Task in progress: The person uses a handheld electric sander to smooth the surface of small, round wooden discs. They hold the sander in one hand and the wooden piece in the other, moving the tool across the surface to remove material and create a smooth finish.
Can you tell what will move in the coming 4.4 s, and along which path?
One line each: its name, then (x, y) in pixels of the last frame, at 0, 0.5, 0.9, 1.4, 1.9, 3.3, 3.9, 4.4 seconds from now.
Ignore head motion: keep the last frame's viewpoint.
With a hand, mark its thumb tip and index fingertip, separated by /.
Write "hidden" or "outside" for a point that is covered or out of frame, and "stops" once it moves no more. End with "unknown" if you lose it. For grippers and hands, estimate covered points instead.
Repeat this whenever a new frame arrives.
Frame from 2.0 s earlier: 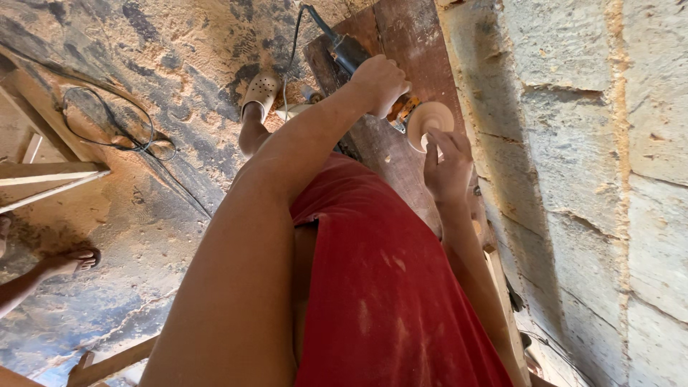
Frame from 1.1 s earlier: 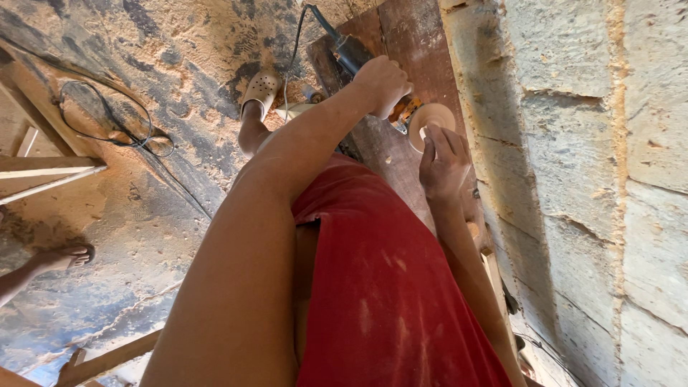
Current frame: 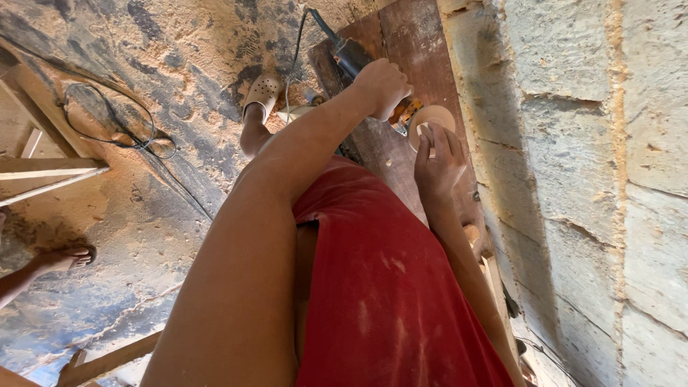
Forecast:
small round wooden disc: (425, 132) (427, 135) (437, 147) (430, 142) (426, 136) (426, 132) (427, 130) (446, 148)
right hand: (426, 135)/(432, 126) (427, 135)/(436, 126) (442, 146)/(445, 133) (428, 140)/(429, 134) (427, 136)/(428, 129) (427, 133)/(433, 127) (428, 130)/(436, 125) (456, 148)/(458, 133)

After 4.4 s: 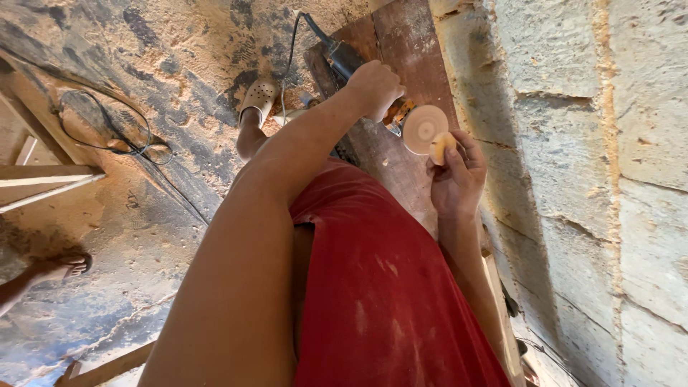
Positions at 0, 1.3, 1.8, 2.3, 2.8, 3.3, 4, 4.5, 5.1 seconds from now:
small round wooden disc: (442, 148) (422, 136) (413, 133) (421, 138) (434, 150) (425, 141) (418, 141) (415, 136) (413, 135)
right hand: (452, 148)/(453, 133) (422, 138)/(424, 131) (416, 137)/(421, 128) (420, 143)/(430, 128) (441, 153)/(440, 132) (423, 141)/(422, 134) (421, 143)/(417, 131) (415, 138)/(416, 130) (414, 139)/(420, 129)

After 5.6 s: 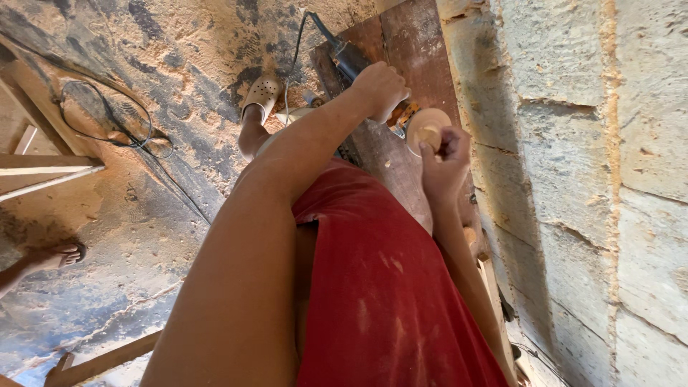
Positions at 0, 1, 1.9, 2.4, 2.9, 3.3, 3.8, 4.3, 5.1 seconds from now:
small round wooden disc: (428, 139) (426, 144) (420, 137) (437, 145) (433, 147) (426, 144) (425, 145) (420, 139) (414, 132)
right hand: (426, 144)/(437, 134) (425, 143)/(427, 135) (421, 141)/(423, 135) (437, 149)/(444, 129) (434, 149)/(439, 133) (424, 144)/(424, 136) (426, 145)/(421, 138) (420, 142)/(419, 132) (415, 136)/(421, 129)

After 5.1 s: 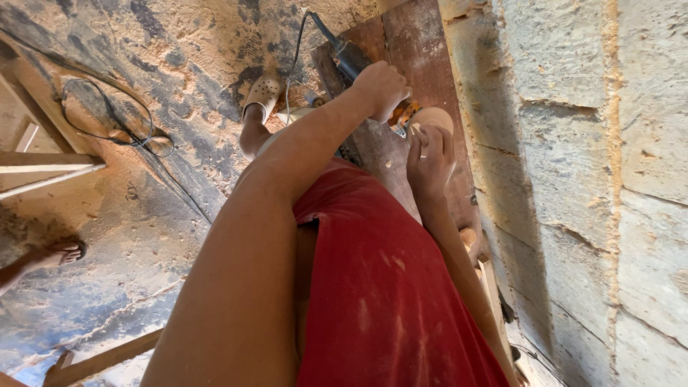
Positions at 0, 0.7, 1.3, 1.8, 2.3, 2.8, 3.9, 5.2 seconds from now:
small round wooden disc: (416, 131) (462, 154) (470, 154) (442, 146) (435, 143) (430, 141) (439, 149) (425, 138)
right hand: (417, 136)/(423, 128) (469, 158)/(477, 141) (473, 155)/(478, 137) (439, 148)/(447, 138) (431, 146)/(435, 134) (431, 142)/(429, 134) (441, 151)/(445, 135) (427, 138)/(430, 126)

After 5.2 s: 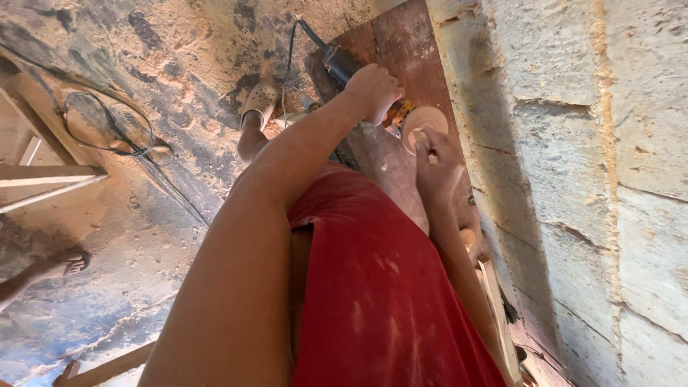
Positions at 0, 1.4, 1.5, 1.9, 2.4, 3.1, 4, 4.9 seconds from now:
small round wooden disc: (419, 140) (432, 148) (432, 153) (464, 155) (520, 164) (504, 183) (483, 147) (450, 136)
electric disc sander: (375, 94) (373, 93) (372, 92) (358, 96) (356, 85) (351, 86) (356, 86) (360, 82)
left hand: (380, 120)/(391, 99) (377, 116)/(389, 100) (375, 116)/(389, 100) (367, 114)/(379, 96) (365, 106)/(380, 84) (360, 105)/(377, 85) (363, 107)/(379, 85) (366, 103)/(382, 82)
right hand: (421, 140)/(424, 128) (430, 153)/(442, 137) (433, 156)/(441, 144) (475, 163)/(478, 140) (495, 196)/(540, 143) (476, 188)/(532, 169) (493, 158)/(500, 134) (453, 142)/(457, 132)

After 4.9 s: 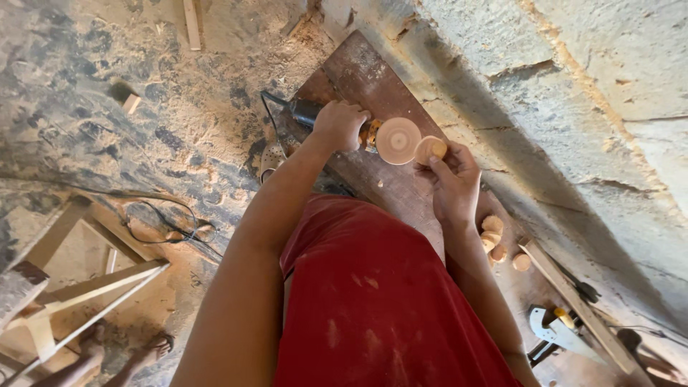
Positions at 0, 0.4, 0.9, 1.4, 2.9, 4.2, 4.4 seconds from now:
small round wooden disc: (431, 151) (439, 151) (424, 153) (411, 154) (418, 152) (413, 150) (413, 151)
right hand: (436, 155)/(437, 145) (451, 155)/(449, 157) (423, 161)/(430, 144) (417, 160)/(414, 145) (417, 159)/(418, 146) (421, 155)/(420, 148) (417, 156)/(415, 152)

